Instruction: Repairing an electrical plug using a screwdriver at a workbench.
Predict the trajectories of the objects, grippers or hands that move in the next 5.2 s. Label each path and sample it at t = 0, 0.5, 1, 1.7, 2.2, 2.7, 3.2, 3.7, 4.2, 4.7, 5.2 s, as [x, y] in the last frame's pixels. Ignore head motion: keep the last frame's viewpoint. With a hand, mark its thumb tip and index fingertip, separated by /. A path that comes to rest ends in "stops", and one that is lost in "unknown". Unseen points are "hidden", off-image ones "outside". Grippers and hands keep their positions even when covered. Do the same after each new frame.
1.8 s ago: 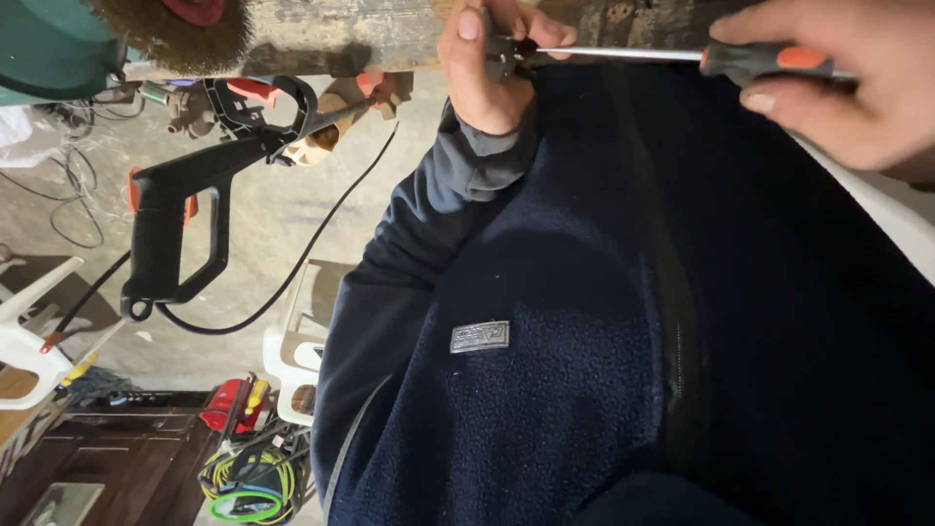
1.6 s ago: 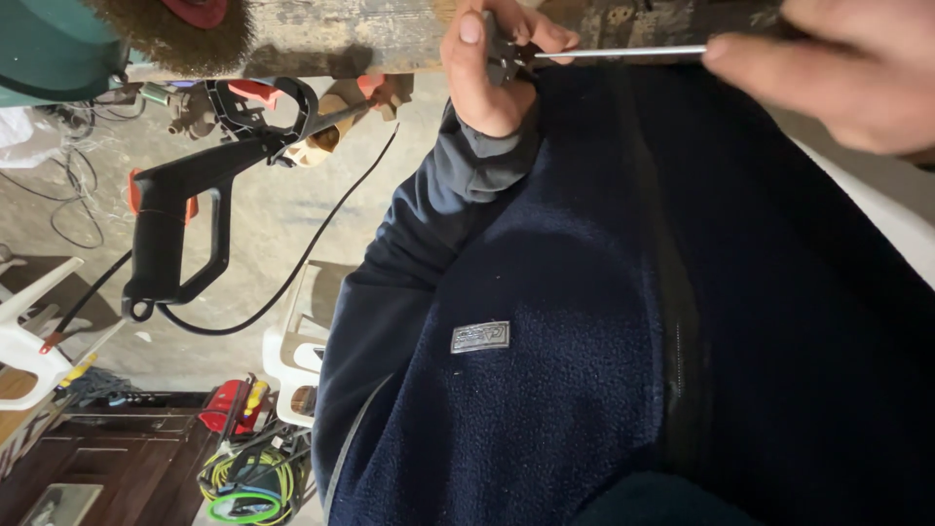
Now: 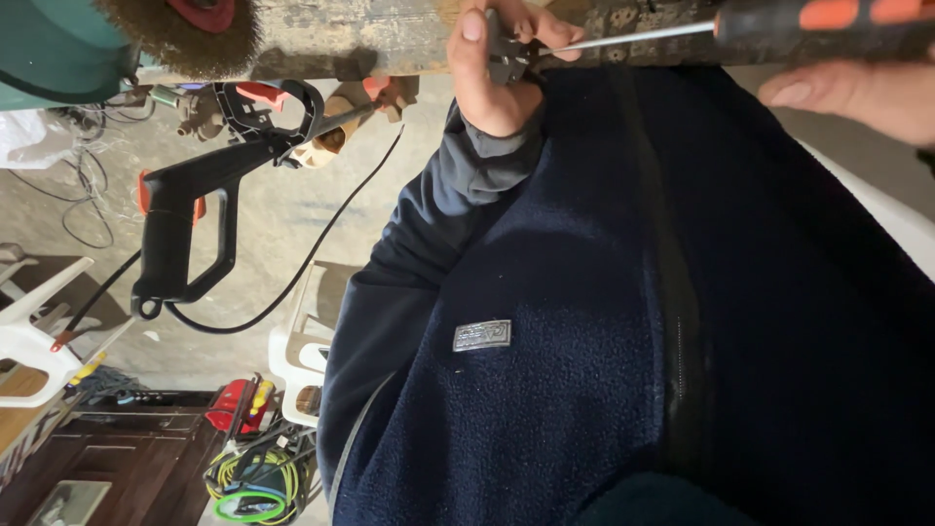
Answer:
screwdriver with black and orange handle: [730, 25] [721, 25] [708, 24] [559, 3] [609, 25] [659, 46] [710, 68] [660, 63] [655, 75] [645, 115] [656, 114]
grey electrical plug: [507, 53] [501, 49] [497, 53] [511, 7] [489, 14] [479, 27] [493, 42] [478, 52] [476, 60] [470, 101] [464, 109]
left hand: [460, 23]/[519, 32] [453, 22]/[515, 27] [453, 29]/[514, 29] outside outside outside [459, 4]/[514, 24] [435, 23]/[516, 32] [417, 43]/[501, 38] [427, 112]/[486, 80] [413, 125]/[469, 88]

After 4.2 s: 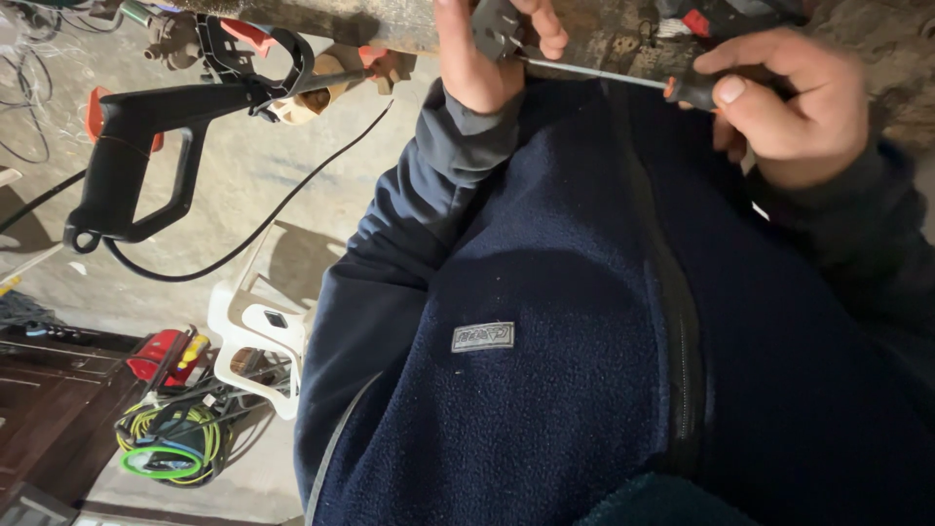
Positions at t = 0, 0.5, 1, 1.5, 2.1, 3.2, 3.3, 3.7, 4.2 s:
screwdriver with black and orange handle: [672, 89] [659, 127] [670, 129] [653, 141] [660, 140] [735, 83] [745, 52] [728, 39] [794, 98]
grey electrical plug: [498, 29] [486, 72] [476, 79] [485, 99] [492, 101] [478, 57] [454, 42] [388, 1] [428, 64]
left hand: outside/[528, 12] [441, 72]/[504, 54] [421, 83]/[485, 58] [430, 112]/[495, 76] [444, 119]/[503, 80] [424, 107]/outside [408, 126]/outside [310, 93]/outside [349, 168]/outside
right hand: [729, 84]/[707, 73] [679, 163]/[675, 118] [711, 168]/[702, 108] [710, 183]/[686, 148] [711, 172]/[692, 155] [822, 106]/[788, 91] [866, 90]/[814, 73] [779, 110]/[789, 26] [886, 130]/[917, 93]

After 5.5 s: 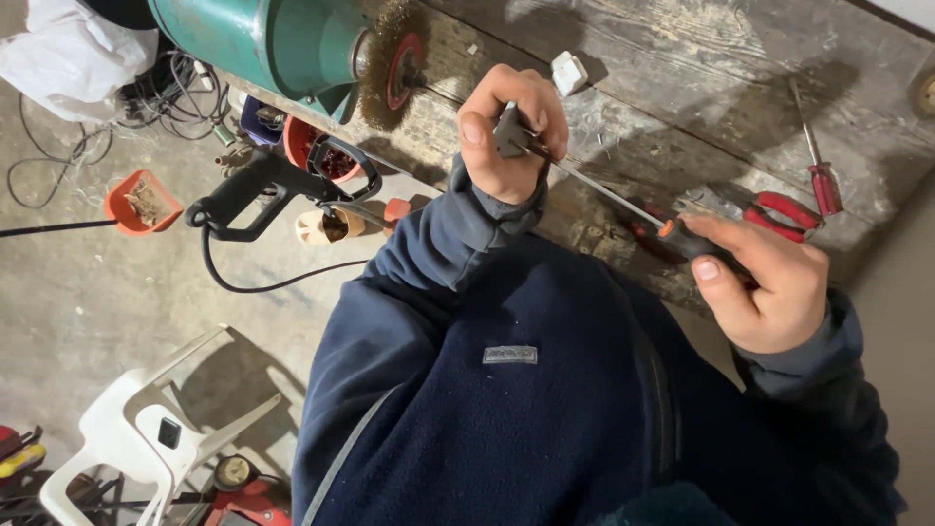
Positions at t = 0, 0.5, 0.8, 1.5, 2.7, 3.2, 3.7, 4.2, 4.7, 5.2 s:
screwdriver with black and orange handle: [662, 226] [661, 226] [661, 223] [666, 237] [678, 279] [666, 283] [656, 282] [660, 313] [662, 317] [645, 307]
grey electrical plug: [513, 134] [510, 135] [510, 136] [513, 168] [526, 204] [527, 211] [533, 215] [536, 239] [541, 246] [544, 237]
left hand: [464, 128]/[534, 120] [460, 131]/[532, 123] [461, 132]/[532, 124] [494, 184]/[542, 149] [478, 227]/[545, 189] [477, 232]/[544, 192] [495, 233]/[550, 203] [497, 262]/[559, 226] [511, 271]/[563, 233] [519, 250]/[564, 227]
right hand: [699, 254]/[698, 217] [701, 254]/[698, 218] [703, 249]/[699, 217] [702, 270]/[724, 229] [717, 326]/[705, 260] [686, 320]/[687, 270] [687, 319]/[686, 293] [690, 353]/[667, 310] [689, 342]/[666, 299] [679, 349]/[666, 314]

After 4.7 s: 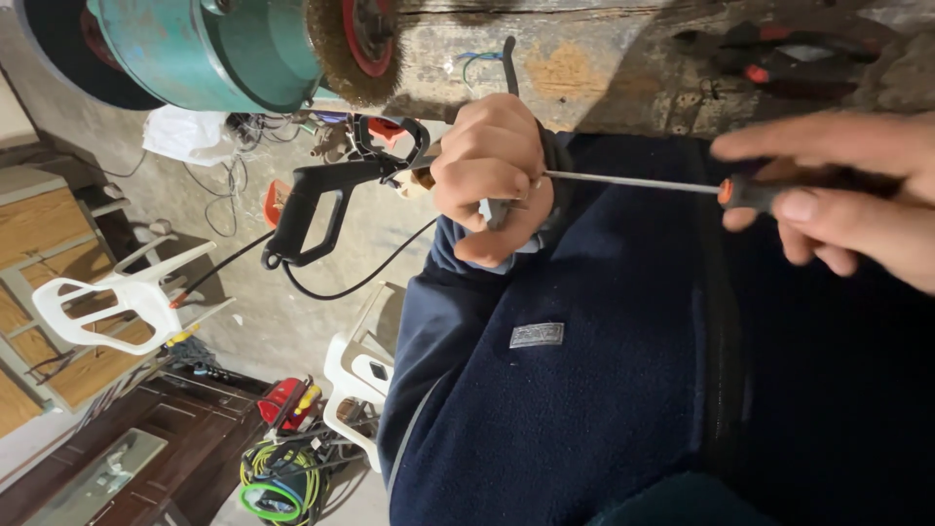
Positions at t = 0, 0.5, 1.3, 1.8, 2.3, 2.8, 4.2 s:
screwdriver with black and orange handle: [723, 191] [696, 184] [743, 119] [699, 110] [702, 114] [703, 127] [727, 235]
grey electrical plug: [494, 212] [503, 188] [615, 111] [632, 129] [635, 128] [612, 148] [580, 195]
left hand: [467, 263]/[519, 177] [475, 224]/[526, 158] [609, 107]/[625, 89] [595, 144]/[624, 114] [603, 160]/[623, 126] [590, 171]/[616, 148] [558, 209]/[601, 182]
right hand: [772, 212]/[723, 164] [759, 224]/[726, 186] [690, 148]/[706, 116] [652, 127]/[651, 114] [653, 127]/[653, 117] [669, 161]/[662, 104] [790, 226]/[749, 225]

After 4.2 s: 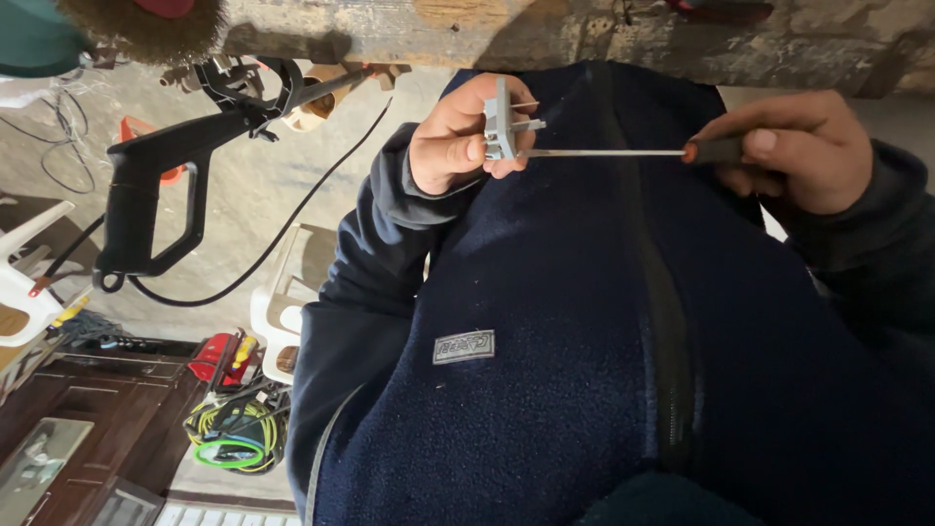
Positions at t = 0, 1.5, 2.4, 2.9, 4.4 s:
screwdriver with black and orange handle: [681, 152] [719, 150] [731, 129] [731, 124] [700, 121]
grey electrical plug: [503, 124] [535, 195] [529, 193] [536, 200] [541, 188]
left hand: [475, 148]/[529, 102] [511, 208]/[539, 162] [510, 211]/[538, 174] [510, 214]/[540, 173] [516, 206]/[544, 160]
right hand: [753, 140]/[706, 138] [758, 145]/[736, 132] [782, 143]/[756, 108] [785, 116]/[752, 110] [718, 116]/[740, 55]

